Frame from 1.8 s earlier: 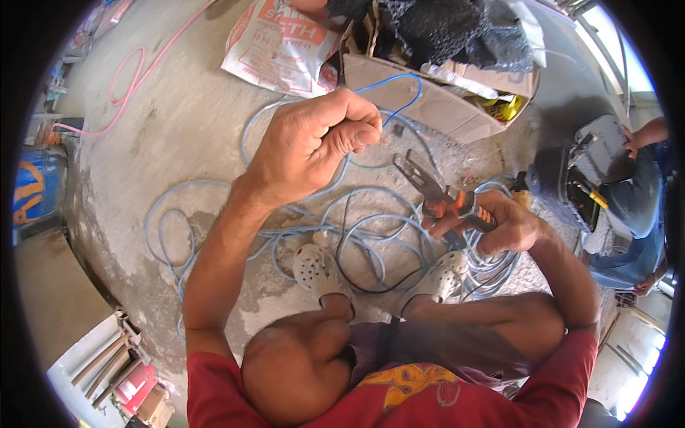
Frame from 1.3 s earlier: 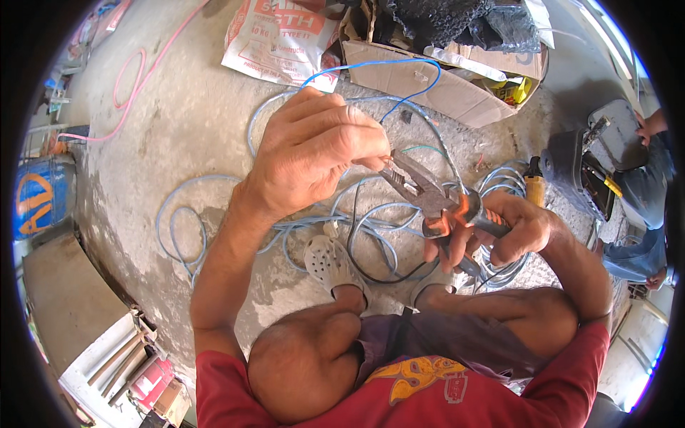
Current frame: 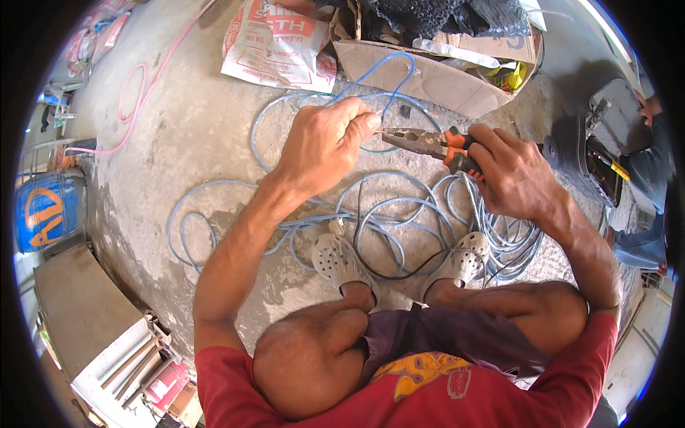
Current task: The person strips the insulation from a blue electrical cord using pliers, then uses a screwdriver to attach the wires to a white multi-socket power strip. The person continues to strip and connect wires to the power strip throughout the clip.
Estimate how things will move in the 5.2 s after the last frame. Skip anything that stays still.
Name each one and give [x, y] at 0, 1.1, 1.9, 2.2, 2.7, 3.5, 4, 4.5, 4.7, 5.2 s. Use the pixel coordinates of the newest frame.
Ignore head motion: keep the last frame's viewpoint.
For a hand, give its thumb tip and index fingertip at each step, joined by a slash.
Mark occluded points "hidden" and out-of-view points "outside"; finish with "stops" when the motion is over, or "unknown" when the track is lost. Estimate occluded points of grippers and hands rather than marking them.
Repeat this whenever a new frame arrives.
orange and black pliers: [441, 146] [456, 127] [450, 131] [454, 138] [448, 143] [448, 136] [451, 173] [452, 120] [444, 130] [439, 141]
thin blue wire: [398, 55] [413, 76] [419, 112] [407, 129] [402, 144] [390, 132] [380, 82] [397, 95] [394, 86] [384, 92]
left hand: [374, 118]/[369, 124] [386, 141]/[382, 149] [386, 146]/[384, 156] [387, 156]/[385, 160] [385, 169]/[383, 176] [387, 159]/[382, 173] [374, 167]/[374, 158] [368, 147]/[371, 139] [372, 145]/[373, 137] [374, 151]/[373, 140]
right hand: [479, 169]/[477, 153] [504, 143]/[479, 113] [498, 139]/[479, 118] [498, 142]/[485, 127] [490, 137]/[485, 123] [494, 133]/[485, 117] [496, 204]/[483, 200] [496, 143]/[473, 114] [489, 138]/[464, 113] [484, 152]/[469, 137]

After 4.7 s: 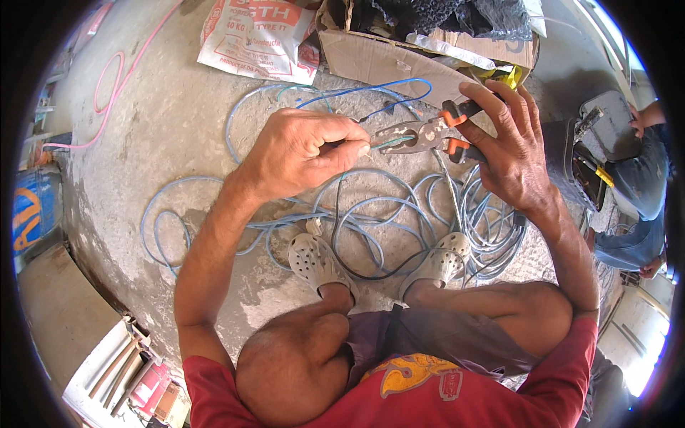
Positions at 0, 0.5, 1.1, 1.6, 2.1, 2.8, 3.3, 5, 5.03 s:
orange and black pliers: [436, 134] [429, 144] [434, 144] [428, 153] [426, 162] [426, 160] [426, 162] [429, 147] [428, 150]
thin blue wire: [387, 85] [375, 90] [374, 126] [391, 132] [391, 138] [386, 145] [379, 147] [385, 119] [385, 120]
left hand: [359, 149]/[360, 139] [360, 154]/[360, 142] [355, 168]/[352, 160] [366, 167]/[362, 161] [362, 172]/[361, 168] [363, 171]/[363, 167] [367, 174]/[363, 175] [355, 159]/[353, 150] [355, 158]/[353, 150]
right hand: [482, 145]/[460, 118] [475, 159]/[462, 142] [471, 170]/[454, 147] [471, 164]/[458, 143] [471, 172]/[461, 156] [469, 171]/[456, 153] [469, 173]/[455, 155] [465, 166]/[448, 140] [465, 166]/[448, 141]

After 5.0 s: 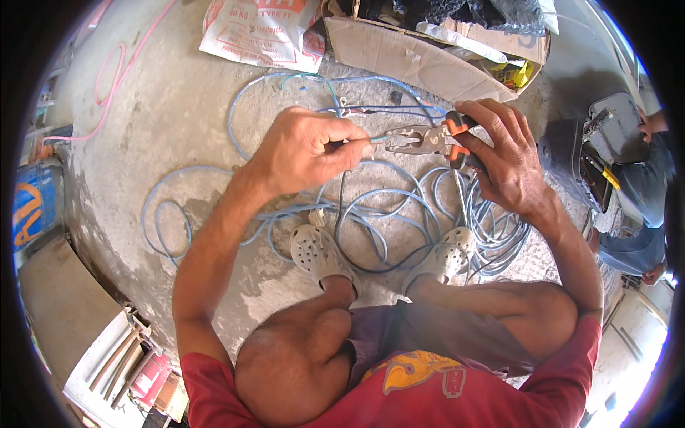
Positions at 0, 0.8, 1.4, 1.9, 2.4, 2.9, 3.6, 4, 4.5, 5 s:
orange and black pliers: [438, 140] [430, 183] [431, 142] [430, 143] [432, 178] [432, 135] [434, 143] [436, 147] [449, 125] [439, 128]
thin blue wire: [394, 107] [368, 73] [388, 97] [390, 118] [372, 92] [389, 108] [392, 120] [365, 40] [392, 58] [400, 70]
left hand: [361, 147]/[359, 138] [361, 155]/[363, 149] [361, 145]/[362, 137] [363, 149]/[361, 140] [359, 150]/[361, 137] [368, 143]/[364, 137] [364, 150]/[363, 143] [357, 134]/[367, 125] [360, 125]/[358, 114] [368, 132]/[366, 119]
right hand: [475, 158]/[459, 132] [472, 223]/[449, 209] [472, 162]/[452, 138] [477, 157]/[462, 140] [485, 222]/[449, 210] [476, 152]/[460, 131] [482, 154]/[468, 140] [478, 182]/[462, 168] [486, 162]/[465, 137] [482, 148]/[468, 129]

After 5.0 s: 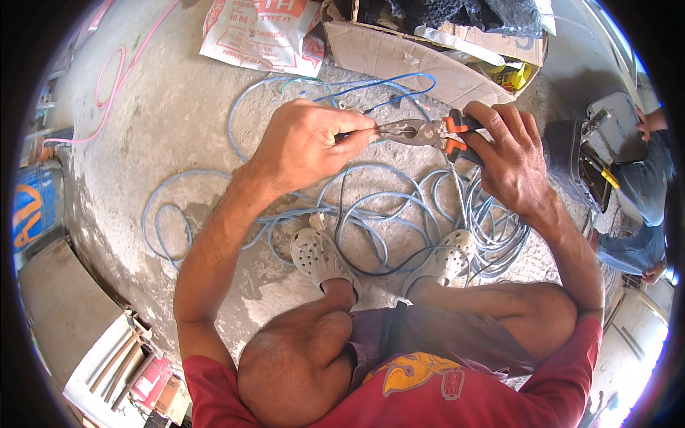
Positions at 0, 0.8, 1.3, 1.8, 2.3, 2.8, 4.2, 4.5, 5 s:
orange and black pliers: [437, 134] [433, 165] [454, 119] [440, 217] stops
thin blue wire: [398, 77] [335, 18] [364, 14] [280, 55] [281, 57] [261, 81] [314, 140] [246, 111] [252, 93]
power strip base with brass terminals: hidden hidden hidden hidden hidden hidden [357, 113] [309, 125] [289, 117]
white power strip cover: hidden hidden hidden hidden [512, 76] hidden [384, 106] [337, 113] [379, 120]
left hand: [367, 138]/[365, 126] [277, 85]/[290, 78] [319, 101]/[332, 92] [229, 148]/[231, 153] [227, 150]/[227, 169] [261, 196]/[259, 206] [302, 109]/[321, 116] [282, 122]/[301, 124] [255, 123]/[276, 114]
right hand: [480, 152]/[466, 134] [477, 212]/[444, 187] [475, 173]/[445, 137] [452, 232]/[445, 221] [508, 103]/[509, 105] [497, 72]/[508, 77] [378, 141]/[380, 109] [334, 146]/[339, 117] [354, 129]/[357, 109]

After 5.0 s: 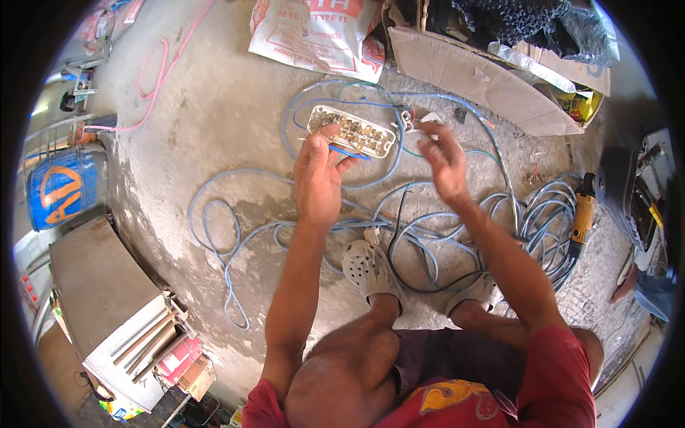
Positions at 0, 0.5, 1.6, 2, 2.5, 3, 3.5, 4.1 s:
thin blue wire: [310, 103] [351, 154] [350, 37] [327, 59] [306, 91] [351, 144] [359, 123] [368, 140]
power strip base with brass terminals: [351, 132] [357, 130] [415, 121] [409, 124] [384, 101] [334, 134] [325, 140] [325, 159]
left hand: [314, 138]/[337, 126] [316, 134]/[341, 122] [333, 159]/[347, 146] [356, 164]/[358, 152] [341, 154]/[346, 141] [329, 136]/[342, 128] [323, 149]/[311, 133] [312, 158]/[306, 128]
right hand: [418, 146]/[422, 123] [382, 159]/[369, 146] [447, 96]/[425, 96] [439, 97]/[421, 110] [420, 106]/[409, 105] [370, 157]/[362, 146] [387, 153]/[376, 135] [461, 225]/[454, 216]

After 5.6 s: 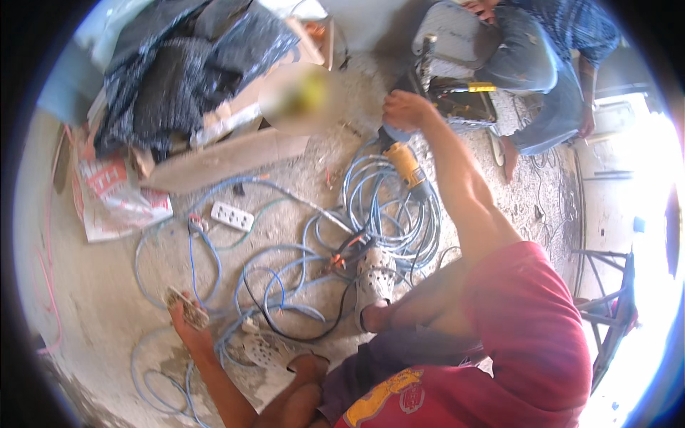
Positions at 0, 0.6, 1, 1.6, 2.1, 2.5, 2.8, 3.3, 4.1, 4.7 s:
power strip base with brass terminals: [187, 308] [181, 310] [195, 309] [200, 321] [205, 332] [208, 340] [213, 334] [206, 338] [175, 293] [168, 307]
teal-handled screwdriver: hidden hidden hidden hidden hidden hidden hidden hidden [250, 271] [220, 298]
left hand: [176, 303]/[179, 293] [167, 305]/[170, 292] [183, 299]/[185, 288] [230, 307]/[217, 300] [196, 332]/[183, 327] [215, 339]/[209, 330] [220, 329]/[212, 319] [203, 327]/[205, 321] [183, 297]/[156, 266] [187, 317]/[154, 282]
right hand: [401, 122]/[398, 118] [407, 86]/[413, 86] [415, 69]/[419, 65] [378, 84]/[379, 75] [444, 119]/[443, 116] [447, 121]/[445, 113] [448, 111]/[437, 97] [459, 116]/[450, 102] [275, 285]/[253, 261] [241, 306]/[223, 286]

